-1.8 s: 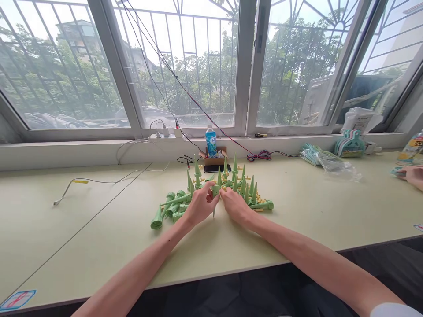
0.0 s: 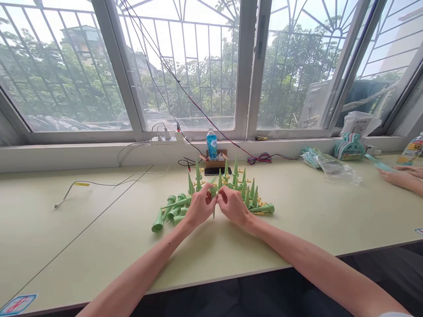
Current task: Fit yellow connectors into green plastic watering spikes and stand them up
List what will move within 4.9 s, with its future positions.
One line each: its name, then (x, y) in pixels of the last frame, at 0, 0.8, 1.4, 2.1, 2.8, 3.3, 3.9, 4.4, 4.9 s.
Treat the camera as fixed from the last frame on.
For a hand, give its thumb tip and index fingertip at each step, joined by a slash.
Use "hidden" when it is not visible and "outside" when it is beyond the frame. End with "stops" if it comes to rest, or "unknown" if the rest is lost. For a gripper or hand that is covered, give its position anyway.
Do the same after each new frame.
left hand: (217, 197)/(216, 190) (220, 198)/(216, 191) (219, 196)/(214, 190) (219, 194)/(213, 189) (219, 192)/(212, 187) (217, 188)/(212, 189) stops
right hand: (220, 195)/(220, 200) (221, 190)/(220, 193) (219, 191)/(220, 194) (222, 188)/(219, 185) (220, 191)/(218, 191) (219, 189)/(220, 193) (219, 190)/(221, 194) stops

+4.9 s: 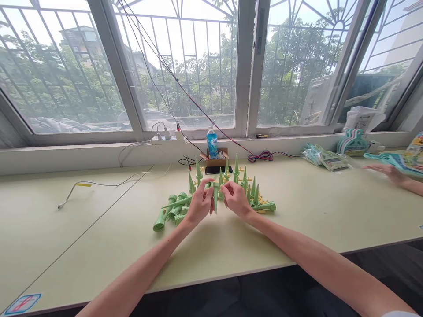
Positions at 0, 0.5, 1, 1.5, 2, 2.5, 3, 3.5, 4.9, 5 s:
left hand: (215, 187)/(216, 182) (220, 196)/(221, 187) (222, 193)/(214, 202) (214, 186)/(211, 203) (216, 195)/(220, 186) (216, 197)/(218, 189) (218, 199)/(216, 195) (226, 198)/(221, 209) (216, 205)/(220, 190) (216, 204)/(218, 192)

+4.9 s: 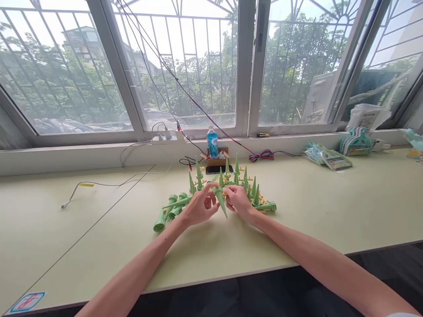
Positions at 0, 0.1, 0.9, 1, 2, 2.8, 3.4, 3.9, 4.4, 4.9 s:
left hand: (217, 205)/(220, 190) (216, 204)/(218, 192) (220, 204)/(207, 208) (220, 203)/(208, 209) (219, 213)/(211, 220) (218, 209)/(211, 218) (216, 204)/(208, 214) (217, 203)/(209, 216) (215, 202)/(206, 218) (213, 205)/(220, 196)
right hand: (223, 190)/(228, 195) (222, 192)/(229, 197) (220, 198)/(226, 202) (220, 198)/(225, 202) (219, 200)/(224, 209) (218, 198)/(223, 209) (217, 196)/(224, 206) (217, 198)/(224, 206) (218, 197)/(224, 206) (222, 197)/(228, 205)

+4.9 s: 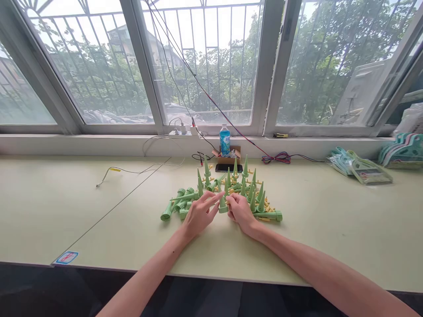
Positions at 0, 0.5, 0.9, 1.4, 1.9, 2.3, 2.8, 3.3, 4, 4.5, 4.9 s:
left hand: (217, 204)/(225, 196) (217, 206)/(223, 198) (218, 209)/(222, 200) (220, 207)/(213, 216) (221, 204)/(215, 216) (216, 201)/(213, 208) (218, 210)/(223, 192) (220, 211)/(222, 202) (219, 200)/(211, 214) (217, 200)/(217, 205) (216, 209)/(222, 200)

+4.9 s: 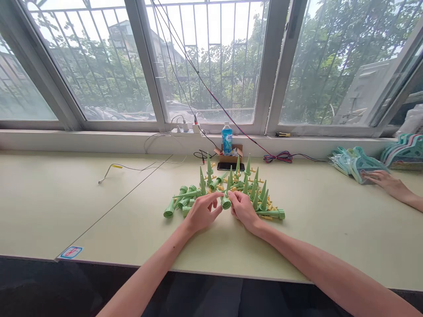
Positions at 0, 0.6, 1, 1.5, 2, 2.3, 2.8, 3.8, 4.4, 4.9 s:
left hand: (218, 206)/(225, 198) (221, 206)/(220, 206) (226, 205)/(219, 209) (227, 203)/(222, 207) (226, 201)/(220, 212) (220, 195)/(219, 200) (223, 205)/(225, 197) (220, 198)/(215, 207) (218, 204)/(224, 196) (222, 204)/(222, 202)

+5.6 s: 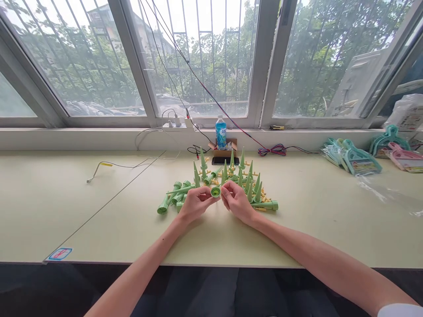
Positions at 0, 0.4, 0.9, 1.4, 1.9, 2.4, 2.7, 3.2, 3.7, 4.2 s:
left hand: (221, 198)/(212, 202) (219, 197)/(213, 207) (219, 197)/(217, 187) (219, 196)/(213, 197) (220, 194)/(210, 204) (215, 190)/(208, 207) (216, 194)/(215, 189) (220, 199)/(212, 200) (221, 198)/(210, 202) (219, 197)/(209, 204)

